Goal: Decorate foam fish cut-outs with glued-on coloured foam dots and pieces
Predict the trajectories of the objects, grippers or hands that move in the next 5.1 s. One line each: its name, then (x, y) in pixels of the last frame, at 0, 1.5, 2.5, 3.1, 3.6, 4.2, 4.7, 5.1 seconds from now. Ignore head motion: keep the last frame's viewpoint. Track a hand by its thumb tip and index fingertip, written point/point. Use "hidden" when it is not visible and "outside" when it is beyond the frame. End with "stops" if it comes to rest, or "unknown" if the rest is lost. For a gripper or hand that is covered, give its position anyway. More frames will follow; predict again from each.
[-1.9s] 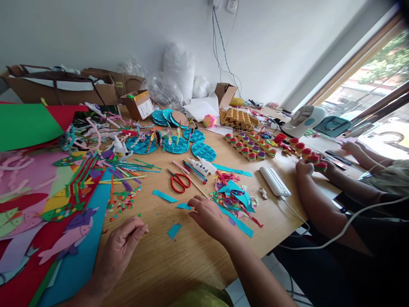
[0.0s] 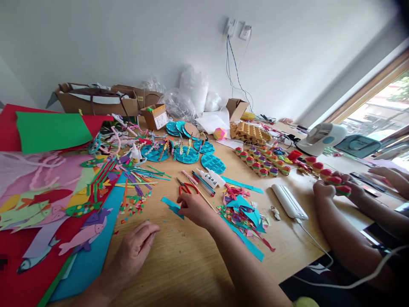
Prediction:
medium-length turquoise foam strip: (172, 206) (172, 206) (167, 204) (229, 180) (225, 179) hidden hidden hidden
left hand: (154, 232)/(161, 231) (154, 231)/(161, 229) (155, 231)/(161, 230) (157, 231)/(160, 228) (156, 230)/(162, 230) (152, 238)/(167, 235) (137, 244)/(147, 241) (109, 245)/(124, 225)

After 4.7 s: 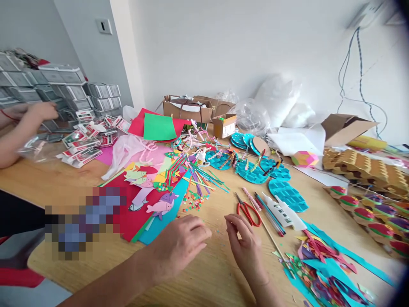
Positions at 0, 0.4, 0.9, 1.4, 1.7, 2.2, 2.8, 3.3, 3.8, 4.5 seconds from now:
pink foam fish cut-out: (160, 207) (160, 207) (160, 207) (163, 206) (163, 206) (162, 206) (203, 220) (212, 224) (212, 229) (211, 231)
left hand: (203, 240)/(211, 242) (178, 225)/(192, 215) (160, 207)/(168, 195) (157, 212)/(166, 198) (156, 211)/(164, 200) (160, 206)/(164, 201) (211, 227)/(207, 224) (219, 233)/(215, 228) (211, 219)/(209, 220) (204, 230)/(214, 226)
right hand: (230, 224)/(224, 220) (238, 235)/(232, 229) (230, 236)/(224, 233) (225, 236)/(219, 234) (224, 235)/(218, 233) (223, 234)/(216, 234) (216, 239)/(213, 227) (216, 236)/(213, 241) (221, 235)/(222, 243) (228, 235)/(223, 234)

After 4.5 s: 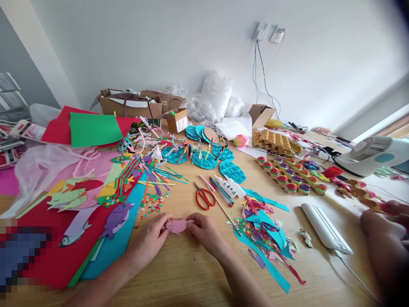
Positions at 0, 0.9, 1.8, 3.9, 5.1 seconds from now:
left hand: (166, 230)/(175, 222) (174, 248)/(164, 260) (168, 247)/(173, 255) unknown
right hand: (189, 225)/(185, 225) (186, 226)/(188, 240) (190, 225)/(182, 224) unknown

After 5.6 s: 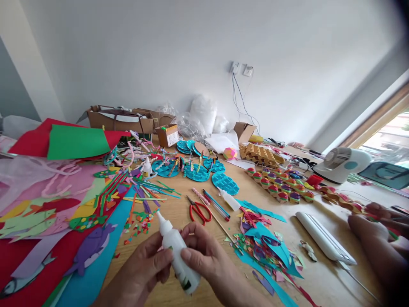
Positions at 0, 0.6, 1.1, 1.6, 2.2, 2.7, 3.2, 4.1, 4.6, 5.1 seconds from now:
white glue bottle with green label: (179, 258) (176, 235) (196, 215) (183, 226) (178, 232) (177, 234) (176, 235) (176, 231) (177, 234) (176, 235)
left hand: (172, 248)/(178, 236) (170, 216)/(177, 217) (154, 274)/(170, 276) (151, 279)/(165, 263) (152, 276)/(166, 264) stops
right hand: (184, 251)/(182, 244) (173, 244)/(165, 227) (188, 222)/(191, 213) (173, 238)/(177, 235) (168, 245)/(171, 240) (167, 247)/(169, 243) (166, 249)/(169, 247) (166, 247)/(170, 240) (166, 247)/(171, 245) (165, 247)/(169, 245)

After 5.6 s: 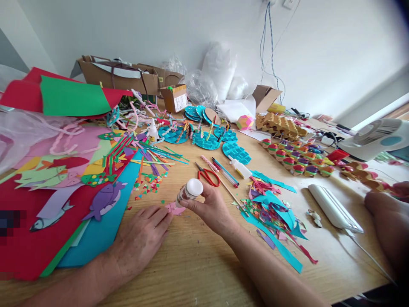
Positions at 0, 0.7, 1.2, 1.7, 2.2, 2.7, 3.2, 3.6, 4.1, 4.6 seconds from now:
right hand: (178, 201)/(182, 200) (177, 203)/(181, 199) (174, 203)/(177, 197) (173, 204)/(178, 199) (173, 209)/(178, 204) (174, 208)/(179, 203) (175, 204)/(179, 199) (179, 205)/(183, 201) (177, 210)/(183, 205) (177, 208)/(183, 204)

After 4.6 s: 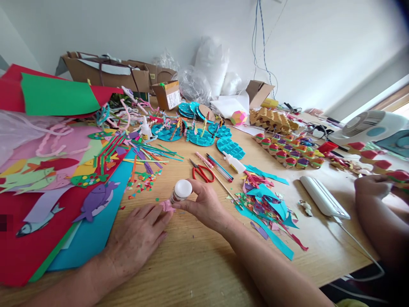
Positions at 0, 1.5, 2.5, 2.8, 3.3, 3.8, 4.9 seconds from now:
white glue bottle with green label: (180, 192) (181, 194) (178, 189) (180, 187) (185, 188) (187, 187) (188, 185)
right hand: (169, 205)/(176, 200) (171, 205)/(178, 201) (167, 203)/(172, 195) (170, 199)/(175, 193) (175, 199)/(180, 194) stops

